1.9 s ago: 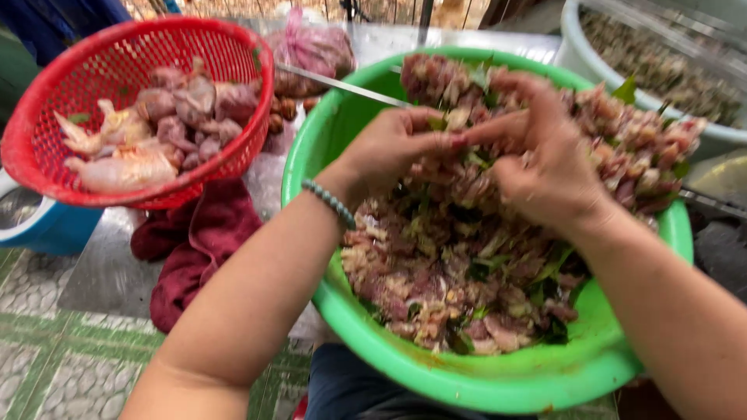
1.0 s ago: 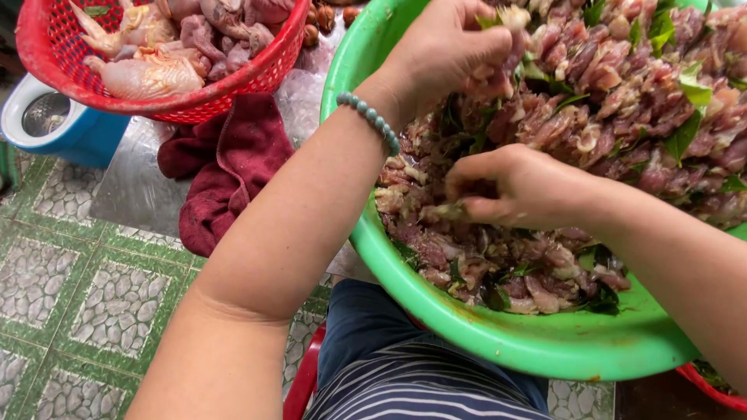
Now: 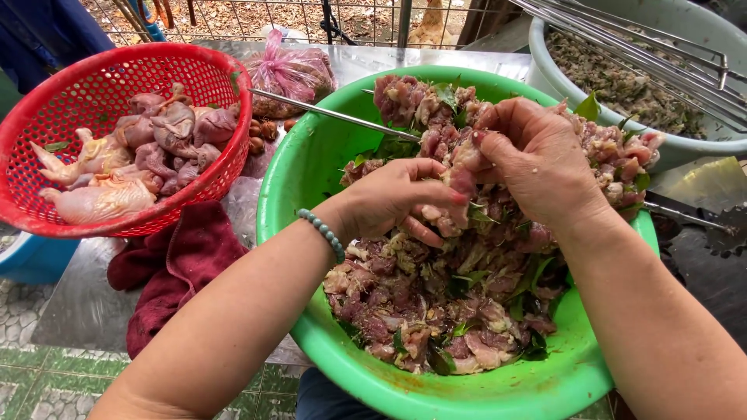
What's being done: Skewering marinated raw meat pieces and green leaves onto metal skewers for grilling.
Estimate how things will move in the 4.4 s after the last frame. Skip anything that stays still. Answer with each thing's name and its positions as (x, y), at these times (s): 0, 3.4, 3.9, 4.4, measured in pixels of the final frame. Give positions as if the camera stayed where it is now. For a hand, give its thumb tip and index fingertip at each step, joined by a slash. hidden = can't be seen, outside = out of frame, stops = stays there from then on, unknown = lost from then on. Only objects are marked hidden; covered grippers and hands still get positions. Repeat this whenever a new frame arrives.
bunch of marinated meat pieces with leaf: (460, 181) (247, 101) (250, 100) (236, 98)
left hand: (445, 189)/(456, 184) (256, 110)/(255, 91) (261, 112)/(252, 86) (235, 101)/(234, 79)

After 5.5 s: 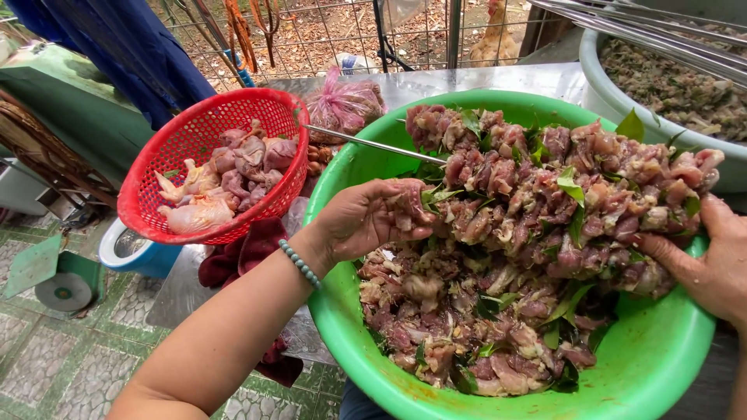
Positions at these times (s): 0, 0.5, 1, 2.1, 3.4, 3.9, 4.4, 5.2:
small green leaf: (437, 196) (349, 158) (298, 130) (294, 124) hidden hidden hidden hidden
bunch of marinated meat pieces with leaves: hidden hidden hidden hidden (440, 283) (453, 226) (463, 233) (441, 216)
left hand: (402, 188)/(420, 186) (336, 153)/(345, 152) (296, 139)/(301, 125) (295, 137)/(301, 123) (434, 279)/(433, 275) (439, 227)/(447, 209) (472, 268)/(474, 259) (437, 210)/(452, 206)
right hand: (636, 240)/(670, 200) (635, 243)/(646, 216) (631, 246)/(632, 220) (644, 237)/(662, 206) (573, 190)/(591, 143) (475, 221)/(471, 214) (473, 221)/(466, 212) (491, 234)/(461, 227)

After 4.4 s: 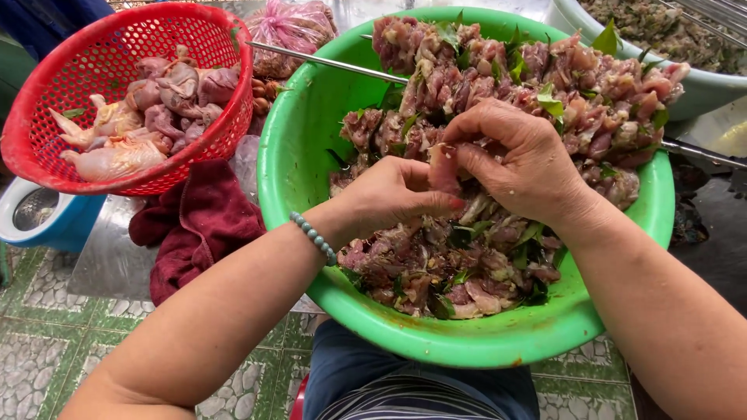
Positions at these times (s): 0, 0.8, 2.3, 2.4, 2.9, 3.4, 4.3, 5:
bunch of marinated meat pieces with leaves: (444, 169) (422, 148) (411, 140) (398, 131) (403, 144) (438, 174) (426, 156) (434, 164)
left hand: (452, 207)/(453, 199) (415, 144)/(431, 140) (407, 145)/(421, 130) (394, 138)/(409, 119) (401, 147)/(411, 127) (434, 194)/(443, 183) (422, 166)/(432, 165) (433, 180)/(444, 148)
right hand: (458, 153)/(450, 142) (478, 165)/(447, 158) (434, 154)/(427, 149) (429, 182)/(426, 179) (431, 220)/(432, 205) (468, 164)/(455, 162) (444, 154)/(428, 136) (455, 151)/(448, 122)

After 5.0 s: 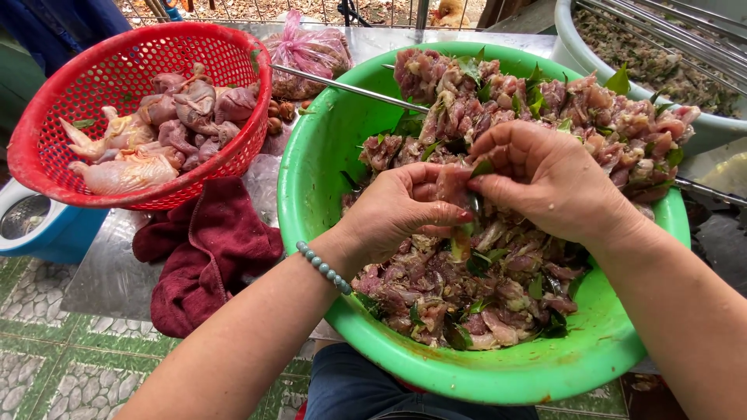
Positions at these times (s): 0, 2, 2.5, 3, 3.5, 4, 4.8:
bunch of marinated meat pieces with leaves: (459, 196) (258, 98) (268, 82) (269, 78) (347, 85) (424, 113) (420, 117)
left hand: (458, 212)/(467, 181) (254, 88)/(253, 80) (272, 87)/(269, 74) (278, 81)/(270, 72) (344, 73)/(344, 74) (420, 129)/(429, 101) (443, 197)/(445, 189)
right hand: (480, 185)/(473, 157) (661, 176)/(652, 176) (627, 199)/(619, 202) (621, 197)/(619, 206) (624, 183)/(636, 169) (601, 186)/(692, 124) (492, 235)/(485, 222)

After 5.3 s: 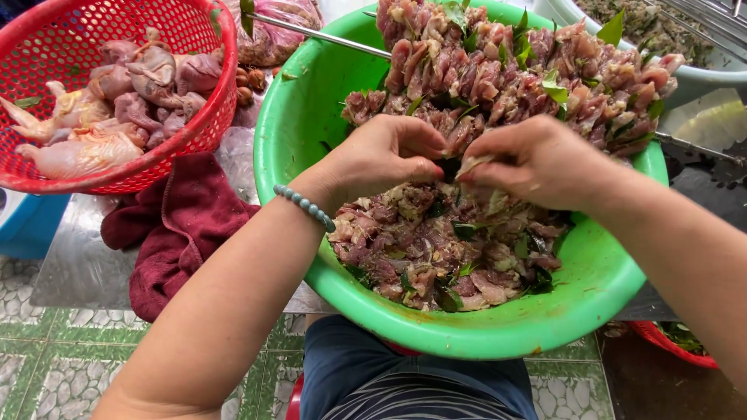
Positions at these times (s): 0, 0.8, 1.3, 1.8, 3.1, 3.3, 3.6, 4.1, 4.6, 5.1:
folded bunch of raw meat and green leaf: (476, 175) (429, 126) (381, 101) (423, 135) (453, 167) (456, 160) (461, 159) (437, 148) (425, 123) (421, 123)
left hand: (437, 172)/(447, 148) (420, 111)/(436, 107) (377, 92)/(373, 82) (416, 118)/(428, 108) (440, 156)/(451, 140) (440, 167)/(455, 155) (436, 147)/(450, 148) (431, 134)/(442, 135) (413, 115)/(419, 121) (415, 118)/(417, 123)
right hand: (473, 178)/(463, 175) (478, 141)/(452, 63) (455, 177)/(443, 166) (448, 137)/(452, 112) (489, 156)/(476, 156) (488, 119)/(482, 124) (482, 114)/(477, 114) (451, 157)/(442, 135) (435, 184)/(427, 153) (422, 187)/(402, 151)

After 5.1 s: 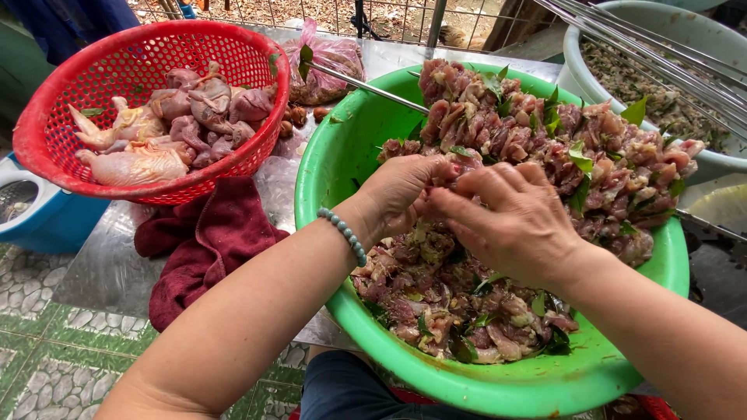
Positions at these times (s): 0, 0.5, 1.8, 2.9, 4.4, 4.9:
folded bunch of raw meat and green leaf: (455, 173) (454, 170) (303, 82) (306, 67) (425, 125) (436, 121)
left hand: (449, 167)/(450, 172) (444, 161)/(449, 160) (310, 71)/(291, 65) (313, 76)/(304, 51) (431, 121)/(410, 131) (440, 131)/(422, 121)
right hand: (452, 230)/(438, 195) (489, 217)/(472, 214) (641, 182)/(656, 184) (606, 218)/(598, 224) (597, 205)/(661, 192) (596, 193)/(654, 188)

